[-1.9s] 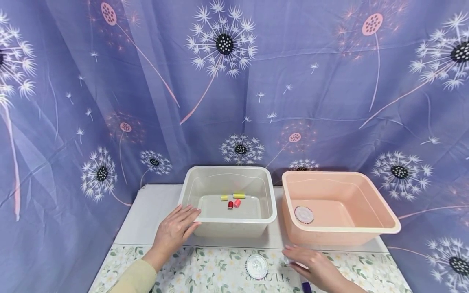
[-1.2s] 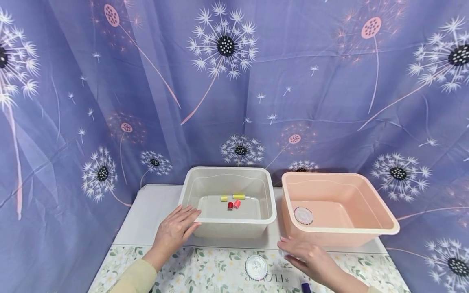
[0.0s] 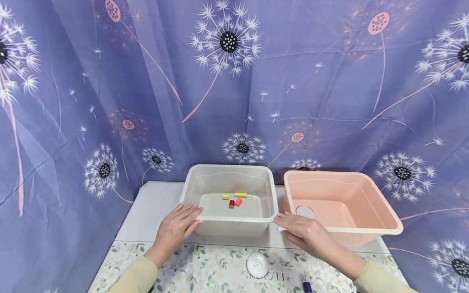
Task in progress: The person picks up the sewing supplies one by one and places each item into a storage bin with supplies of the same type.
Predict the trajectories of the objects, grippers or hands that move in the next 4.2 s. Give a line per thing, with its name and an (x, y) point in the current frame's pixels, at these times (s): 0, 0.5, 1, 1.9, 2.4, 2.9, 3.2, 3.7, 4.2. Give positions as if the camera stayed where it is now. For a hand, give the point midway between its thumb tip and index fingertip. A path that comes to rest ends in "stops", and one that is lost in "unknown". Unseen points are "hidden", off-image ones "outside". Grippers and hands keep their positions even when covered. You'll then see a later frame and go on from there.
white thread spool: (281, 229) (277, 217) (271, 207) (257, 194) (250, 189) (247, 186) (245, 185) (243, 184) (239, 183)
right hand: (280, 226) (277, 216) (273, 207) (257, 194) (251, 188) (247, 185) (245, 185) (243, 183) (239, 183)

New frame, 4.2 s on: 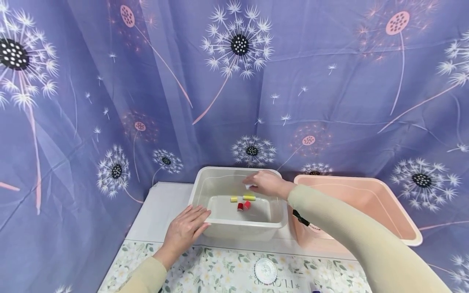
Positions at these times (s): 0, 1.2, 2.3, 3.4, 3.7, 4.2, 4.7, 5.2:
white thread spool: (248, 186) hidden (265, 203) stops
right hand: (248, 186) (252, 192) (254, 194) (268, 202) (273, 206) (278, 211) (284, 220) (290, 231)

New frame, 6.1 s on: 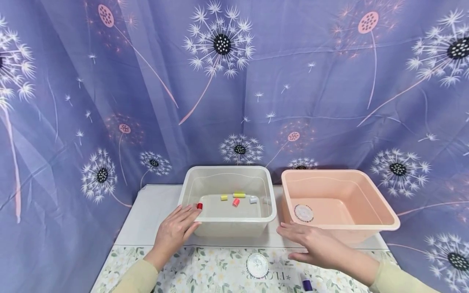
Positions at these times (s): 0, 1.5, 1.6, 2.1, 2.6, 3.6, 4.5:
right hand: (283, 243) (292, 266) (293, 266) (297, 271) (300, 277) stops

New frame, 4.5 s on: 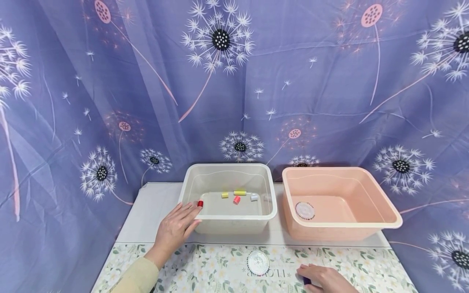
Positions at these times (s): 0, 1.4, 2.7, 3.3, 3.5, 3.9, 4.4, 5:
dark purple thread spool: (307, 281) (282, 253) (271, 221) (266, 203) (265, 196) (262, 187) (255, 183) (246, 180)
right hand: (301, 278) (277, 253) (268, 221) (264, 203) (263, 197) (259, 188) (252, 184) (242, 181)

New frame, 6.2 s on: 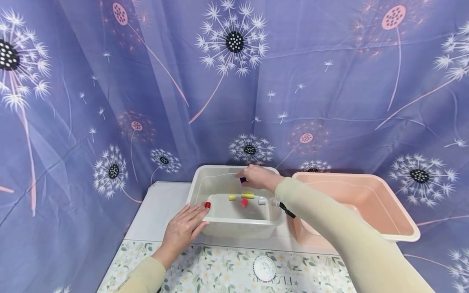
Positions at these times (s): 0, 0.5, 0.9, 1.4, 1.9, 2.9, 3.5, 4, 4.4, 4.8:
dark purple thread spool: (243, 179) (243, 184) (243, 186) (244, 202) hidden hidden hidden hidden hidden hidden
right hand: (241, 182) (241, 187) (241, 189) (244, 189) (244, 187) (255, 187) (275, 196) (289, 204) (298, 211) (310, 221)

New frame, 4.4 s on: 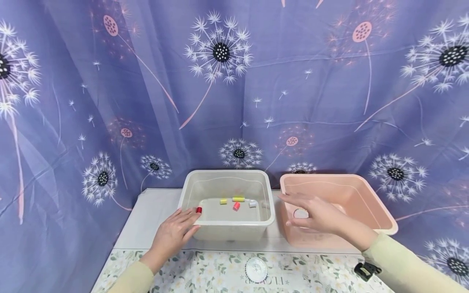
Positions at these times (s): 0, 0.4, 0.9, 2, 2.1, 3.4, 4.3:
left hand: (203, 221) (203, 222) (199, 219) (181, 228) (181, 230) (207, 256) (233, 265)
right hand: (285, 210) (296, 219) (304, 232) (332, 245) (335, 246) (358, 241) (359, 231)

